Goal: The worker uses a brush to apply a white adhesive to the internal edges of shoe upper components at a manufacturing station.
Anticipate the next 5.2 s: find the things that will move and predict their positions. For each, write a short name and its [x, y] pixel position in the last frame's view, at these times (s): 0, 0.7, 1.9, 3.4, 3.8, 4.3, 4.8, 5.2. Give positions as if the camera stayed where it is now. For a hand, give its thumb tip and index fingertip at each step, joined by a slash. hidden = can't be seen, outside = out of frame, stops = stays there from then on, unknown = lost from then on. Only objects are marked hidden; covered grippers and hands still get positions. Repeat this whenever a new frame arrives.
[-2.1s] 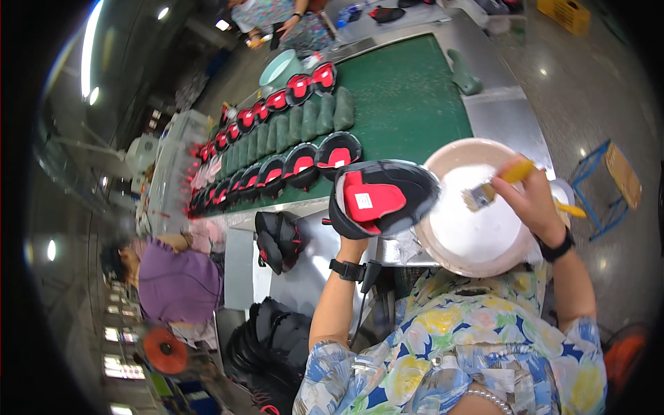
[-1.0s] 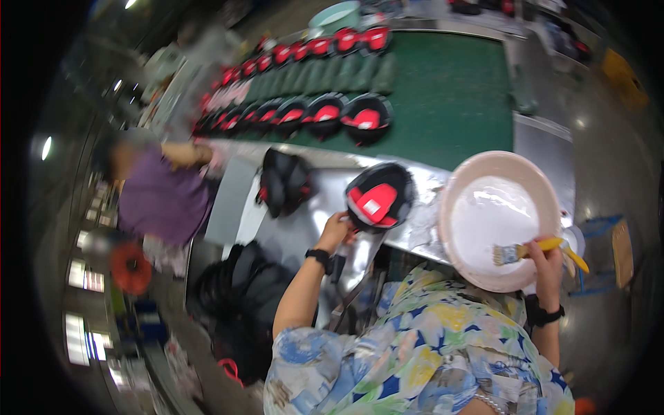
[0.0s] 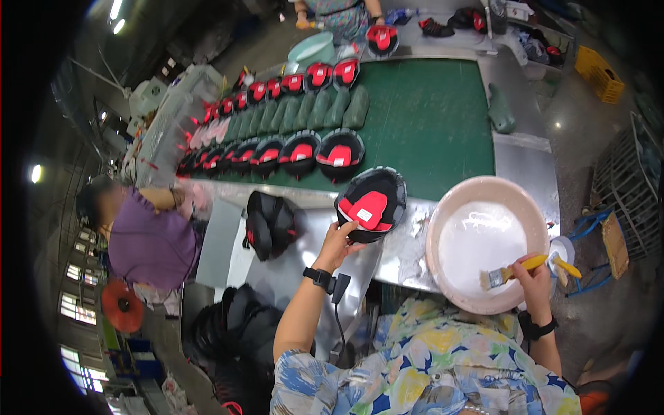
yellow-handled glue brush: [513, 271] [513, 273] [506, 275] [515, 273] [513, 279] [511, 273] [497, 271] [492, 276]
black shoe upper with red lining: [370, 204] [370, 165] [370, 165] [356, 164] [388, 208] [380, 215] stops
bunch of black and red shoe uppers: [272, 224] [272, 224] [271, 229] [314, 230] [314, 230] [318, 234] [248, 253] [248, 247]
black shoe upper with red tongue: hidden hidden hidden [252, 252] [252, 252] [252, 252] [252, 252] [233, 271]
left hand: [356, 223]/[354, 222] [359, 194]/[343, 186] [304, 228]/[275, 206] [348, 178]/[350, 180] [378, 218]/[379, 220] [305, 236]/[299, 237] [258, 274]/[249, 269] [260, 252]/[260, 245]
right hand: [516, 265]/[519, 262] [514, 268]/[518, 266] [513, 270]/[514, 269] [518, 270]/[520, 269] [518, 275]/[519, 273] [520, 267]/[520, 265] [505, 264]/[505, 263] [495, 273]/[499, 271]

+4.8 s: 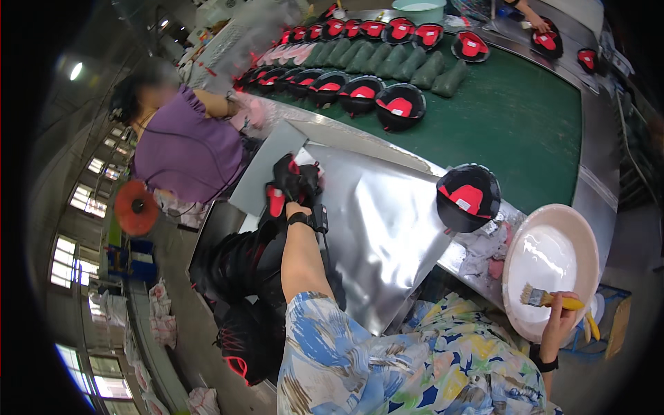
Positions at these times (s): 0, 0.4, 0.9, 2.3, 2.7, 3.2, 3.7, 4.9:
black shoe upper with red lining: [468, 197] [468, 197] [468, 197] [468, 197] [468, 197] [460, 192] [305, 126] [274, 145]
bunch of black and red shoe uppers: [298, 182] [300, 175] [364, 93] [281, 120] [301, 149] [298, 144] stops
black shoe upper with red tongue: [275, 202] [273, 196] [319, 101] [263, 158] [281, 177] [285, 173] stops
left hand: [300, 207]/[292, 199] [311, 185]/[313, 177] [341, 120]/[347, 116] [296, 145]/[294, 137] [310, 160]/[312, 158] [440, 192]/[442, 200] [305, 147]/[310, 144] [332, 251]/[329, 241]
right hand: [561, 296]/[560, 296] [553, 301]/[555, 302] [554, 308]/[556, 308] [565, 307]/[564, 309] [546, 304]/[549, 305] [553, 303]/[555, 303] [565, 298]/[564, 298] [563, 298]/[562, 297]

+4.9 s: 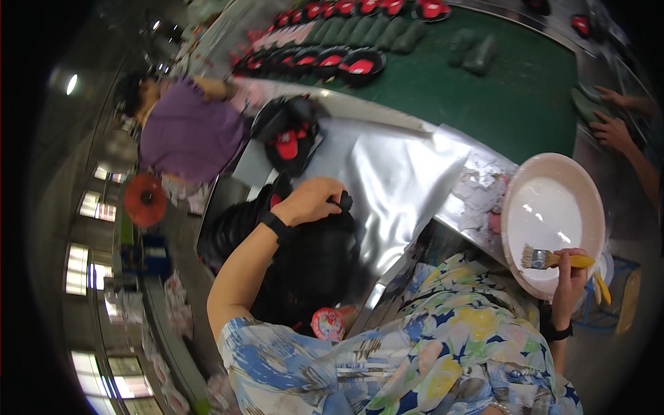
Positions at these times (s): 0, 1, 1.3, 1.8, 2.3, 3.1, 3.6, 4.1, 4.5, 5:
yellow-handled glue brush: [556, 260] [569, 234] [540, 217] [558, 202] [542, 224] [597, 205] [572, 217] [590, 224] [588, 204] [593, 195]
black shoe upper with red lining: [316, 233] [414, 135] [461, 157] [485, 170] [490, 164] [548, 167] [569, 161] [531, 243] [547, 225] [523, 178]
left hand: [334, 213]/[331, 203] [408, 137]/[406, 118] [432, 121]/[442, 123] [445, 141]/[443, 109] [457, 128]/[464, 99] [526, 131]/[522, 105] [530, 144]/[535, 105] [518, 212]/[532, 198] [515, 200]/[532, 186] [507, 138]/[508, 127]
right hand: [569, 255]/[568, 253] [569, 229]/[571, 228] [544, 180]/[527, 197] [551, 185]/[555, 195] [537, 231]/[541, 224] [600, 200]/[598, 206] [579, 209]/[571, 212] [581, 236]/[593, 226] [585, 206]/[591, 204] [594, 197]/[601, 199]

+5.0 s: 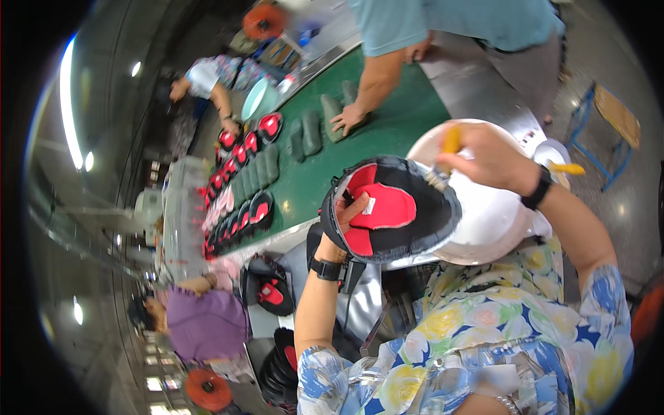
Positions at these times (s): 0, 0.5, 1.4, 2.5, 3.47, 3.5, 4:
yellow-handled glue brush: [445, 158] [480, 186] [447, 217] [448, 183] [430, 178] [434, 179] [445, 181]
black shoe upper with red lining: [391, 209] [297, 189] [288, 200] stops
black shoe upper with red lining: [316, 244] [316, 244] [313, 249] [383, 176] [413, 224] [410, 225] [402, 233]
left hand: [363, 191]/[363, 178] [294, 205]/[292, 201] [301, 247]/[301, 232] [400, 194]/[404, 174] [403, 214]/[409, 192] [396, 214]/[403, 193] [368, 217]/[378, 203]
right hand: [447, 158]/[455, 150] [481, 183]/[482, 177] [450, 230]/[452, 221] [444, 175]/[453, 177] [424, 188]/[430, 175] [427, 188]/[434, 176] [444, 193]/[449, 179]

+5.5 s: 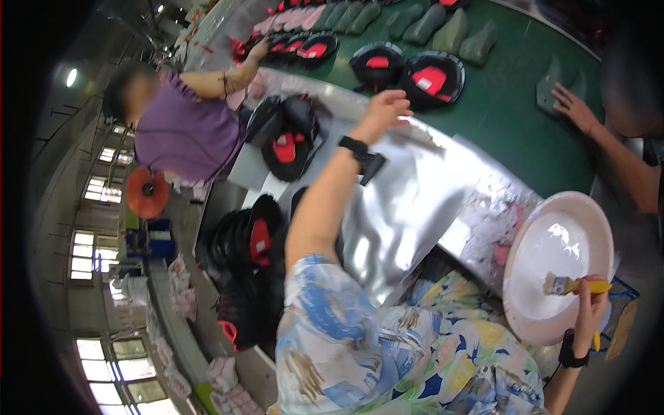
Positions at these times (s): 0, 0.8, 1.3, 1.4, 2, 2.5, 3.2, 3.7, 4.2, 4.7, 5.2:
yellow-handled glue brush: [576, 285] [563, 292] [530, 267] [554, 272] [601, 266] [576, 279] [596, 264] [583, 272] [595, 278] [569, 289] [567, 289]
black shoe upper with red lining: hidden [444, 225] [435, 206] [446, 192] [522, 207] [533, 193] [497, 258] [500, 237] [496, 230] [447, 98] [440, 97]
left hand: [401, 107]/[400, 99] [415, 200]/[436, 183] [406, 159]/[418, 149] [405, 146]/[415, 135] [473, 179]/[484, 172] [495, 171]/[502, 164] [474, 214]/[481, 206] [467, 181]/[473, 174] [451, 175]/[458, 169] [425, 119]/[431, 110] [413, 106]/[415, 104]
right hand: [581, 283]/[583, 281] [566, 290]/[571, 287] [526, 278]/[533, 270] [548, 275]/[555, 269] [604, 263]/[604, 263] [585, 273]/[578, 268] [581, 277]/[594, 270] [580, 275]/[581, 273] [589, 284]/[597, 278] [574, 288]/[578, 287] [571, 288]/[573, 286]

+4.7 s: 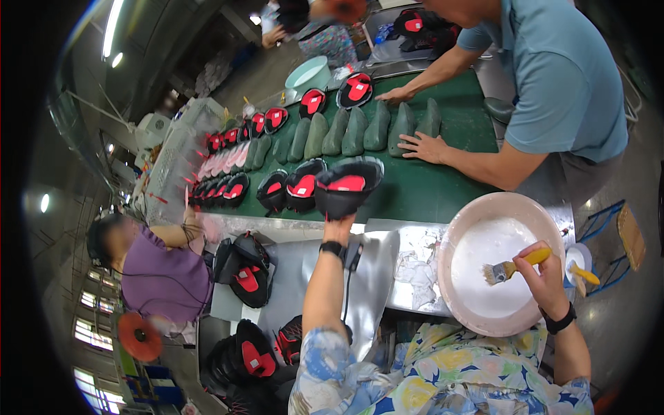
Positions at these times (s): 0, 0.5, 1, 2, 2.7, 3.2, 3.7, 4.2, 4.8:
yellow-handled glue brush: [516, 266] [519, 267] [533, 267] [500, 262] [522, 235] [517, 253] [510, 259] [495, 266] [508, 256]
black shoe upper with red lining: [299, 337] [299, 337] [299, 337] [361, 265] [468, 237] [455, 230] [460, 315] [461, 304] [457, 292]
left hand: [347, 209]/[349, 200] [336, 203]/[338, 200] [297, 317]/[306, 284] [325, 240]/[331, 223] [438, 226]/[420, 197] [425, 216]/[407, 186] [451, 255]/[466, 251] [442, 269]/[458, 253] [439, 263]/[451, 246]
right hand: [520, 262]/[524, 259] [523, 264]/[524, 260] [536, 261]/[536, 257] [497, 270]/[501, 262] [523, 227]/[526, 230] [524, 247]/[519, 243] [502, 275]/[515, 264] [495, 269]/[498, 261] [503, 264]/[510, 255]

